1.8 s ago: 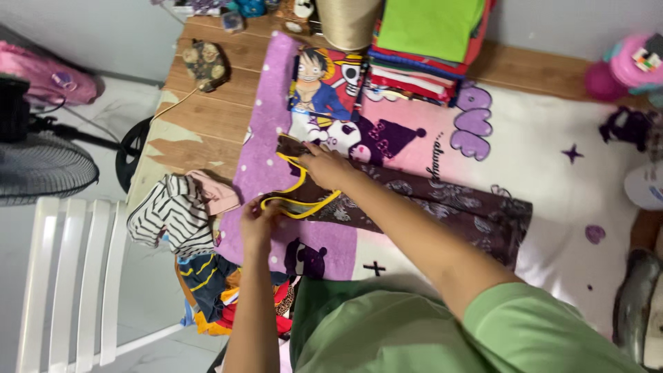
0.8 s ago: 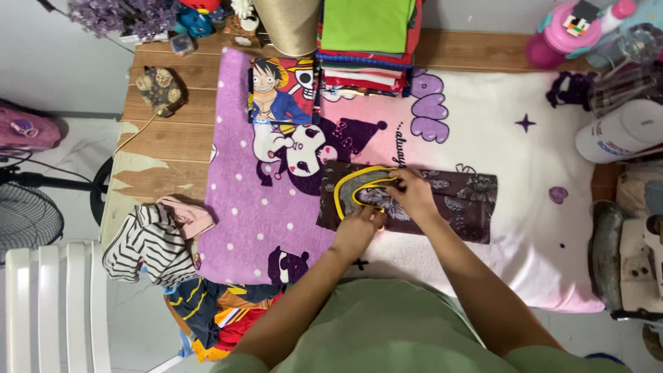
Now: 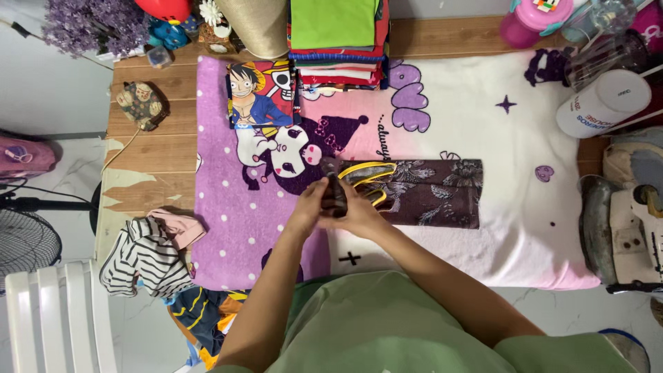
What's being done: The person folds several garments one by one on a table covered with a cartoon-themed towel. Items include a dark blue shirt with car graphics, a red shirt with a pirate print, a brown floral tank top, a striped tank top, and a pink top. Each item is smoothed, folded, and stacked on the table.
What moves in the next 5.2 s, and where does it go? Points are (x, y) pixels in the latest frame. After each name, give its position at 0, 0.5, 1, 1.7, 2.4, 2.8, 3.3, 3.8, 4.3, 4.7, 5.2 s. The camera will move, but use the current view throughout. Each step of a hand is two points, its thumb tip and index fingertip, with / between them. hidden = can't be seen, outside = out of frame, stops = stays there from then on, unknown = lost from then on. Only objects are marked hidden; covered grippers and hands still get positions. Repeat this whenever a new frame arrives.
brown floral tank top with yellow trim: (404, 193) (442, 180) (465, 176) (444, 182) (302, 131) (265, 132) (249, 110) (249, 110) hidden hidden hidden
folded red pirate-print shirt: (261, 93) (261, 93) (261, 93) (261, 93) (261, 93) (261, 98) (292, 139) (322, 173) (311, 169) (313, 169) (260, 107)
left hand: (324, 182)/(329, 183) (393, 215)/(378, 186) (415, 215)/(426, 195) (385, 168)/(383, 166) (307, 162)/(313, 162) (251, 118)/(253, 121) (281, 164)/(284, 159) (298, 183)/(291, 174) (297, 172)/(288, 170) (298, 170)/(276, 170) (247, 122)/(241, 127)
right hand: (327, 217)/(343, 182) (440, 199)/(435, 187) (477, 198)/(476, 191) (464, 183)/(470, 186) (368, 153)/(366, 142) (328, 135)/(335, 121) (323, 122)/(316, 125) (339, 169)/(358, 145) (336, 165)/(350, 142) (339, 167)/(361, 147) (291, 116)/(299, 110)

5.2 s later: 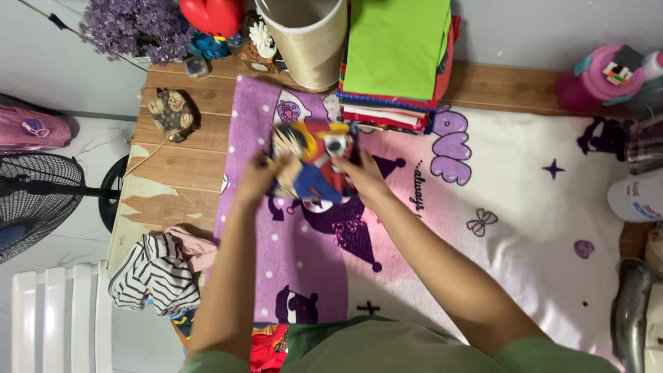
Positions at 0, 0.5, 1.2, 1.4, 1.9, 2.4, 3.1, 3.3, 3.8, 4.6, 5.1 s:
folded red pirate-print shirt: (313, 160) (296, 125) (304, 137) stops
striped tank top with blue trim: (153, 275) (153, 275) (153, 275) (146, 276) (153, 228) (386, 297) (423, 323) (414, 314) (457, 309) (333, 252) (449, 254)
pink top: (194, 248) (194, 248) (194, 248) (199, 242) (126, 169) (220, 218) stops
left hand: (288, 157)/(278, 157) (324, 160)/(303, 123) (270, 231)/(261, 214) (219, 259)/(186, 246) (131, 186)/(116, 189) (376, 295)/(377, 265) (423, 319)/(421, 291) (399, 281)/(382, 272) (316, 303)/(317, 282) (343, 96)/(338, 92) (555, 186)/(568, 172)
right hand: (335, 159)/(342, 150) (354, 163)/(352, 168) (394, 245)/(391, 246) (396, 255)/(393, 256) (396, 258)/(393, 258) (439, 248)/(410, 243) (437, 310)/(441, 284) (461, 305)/(464, 284) (638, 277)/(641, 266) outside/(463, 360) (564, 348)/(566, 340)

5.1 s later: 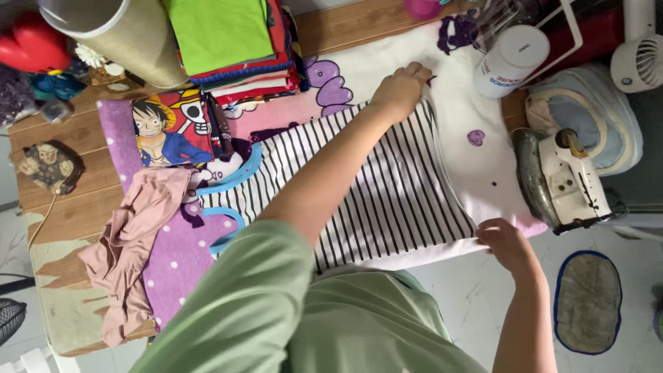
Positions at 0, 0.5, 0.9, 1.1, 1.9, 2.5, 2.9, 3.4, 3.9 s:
striped tank top with blue trim: (357, 192) (341, 204) (335, 206) (332, 204) (344, 194) (335, 194) (323, 210) (334, 204) (338, 209)
left hand: (412, 96)/(418, 79) (294, 247)/(286, 224) (230, 257)/(214, 251) (214, 261)/(207, 262) (253, 145)/(253, 141) (296, 214)/(283, 191) (217, 242)/(188, 230) (217, 266)/(205, 268) (281, 300)/(277, 280)
right hand: (477, 231)/(479, 225) (293, 250)/(282, 227) (390, 187)/(400, 164) (364, 211)/(368, 192) (412, 104)/(422, 96) (332, 205)/(329, 186) (396, 183)/(406, 159) (341, 251)/(337, 232) (451, 240)/(469, 242)

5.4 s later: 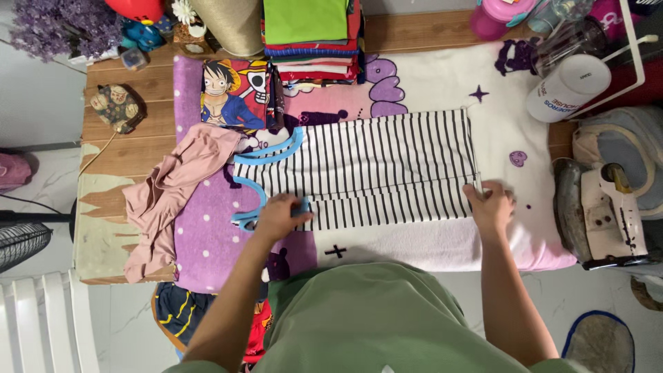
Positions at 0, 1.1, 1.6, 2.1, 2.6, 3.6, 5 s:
striped tank top with blue trim: (368, 174) (368, 166) (368, 170) (369, 186) (365, 189) (362, 189) (393, 188)
left hand: (308, 213)/(295, 203) (300, 188)/(297, 175) (305, 123)/(302, 120) (308, 193)/(310, 184) (354, 198)/(342, 165) (250, 218)/(237, 220) (320, 203)/(303, 187)
right hand: (469, 190)/(483, 189) (440, 170)/(449, 148) (457, 117)/(453, 108) (469, 181)/(466, 179) (370, 188)/(376, 165) (278, 182)/(269, 165) (373, 207)/(372, 165)

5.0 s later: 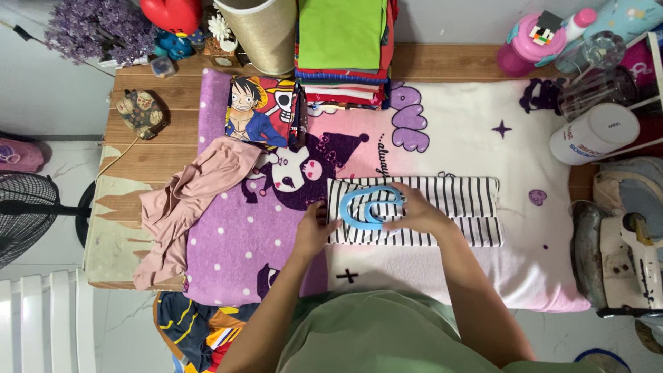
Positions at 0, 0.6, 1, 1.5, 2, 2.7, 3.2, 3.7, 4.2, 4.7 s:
striped tank top with blue trim: (412, 211) (419, 206) (422, 208) (424, 209) (442, 206) (465, 209) (456, 204) (316, 162) (255, 110) (255, 115)
left hand: (338, 222)/(322, 204) (356, 211)/(345, 196) (355, 214)/(339, 201) (352, 207)/(339, 199) (383, 214)/(376, 194) (399, 236)/(394, 220) (414, 212)/(417, 213) (285, 162)/(291, 159) (225, 101)/(233, 107) (240, 136)/(250, 100)
right hand: (391, 229)/(392, 187) (380, 201)/(394, 178) (393, 211)/(410, 177) (413, 211)/(425, 192) (393, 203)/(408, 185) (495, 203)/(513, 201) (463, 200)/(467, 194) (342, 151)/(339, 147) (282, 93)/(286, 99) (274, 150)/(269, 129)

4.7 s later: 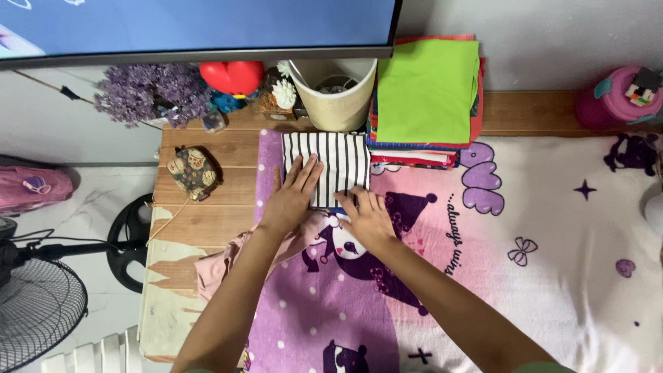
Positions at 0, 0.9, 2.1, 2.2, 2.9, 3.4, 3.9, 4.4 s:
pink top: (243, 254) (243, 254) outside outside outside outside outside outside
left hand: (306, 197)/(322, 161) (329, 167)/(316, 141) (425, 358)/(413, 329) (412, 354)/(395, 332) outside (412, 339)/(398, 311) (383, 351)/(406, 343) outside/(372, 361)
right hand: (345, 214)/(342, 194) (330, 175)/(330, 145) (479, 313)/(473, 306) (495, 314)/(488, 308) outside/(498, 366) (631, 296)/(633, 287) (640, 319)/(636, 316) (514, 358)/(516, 344)

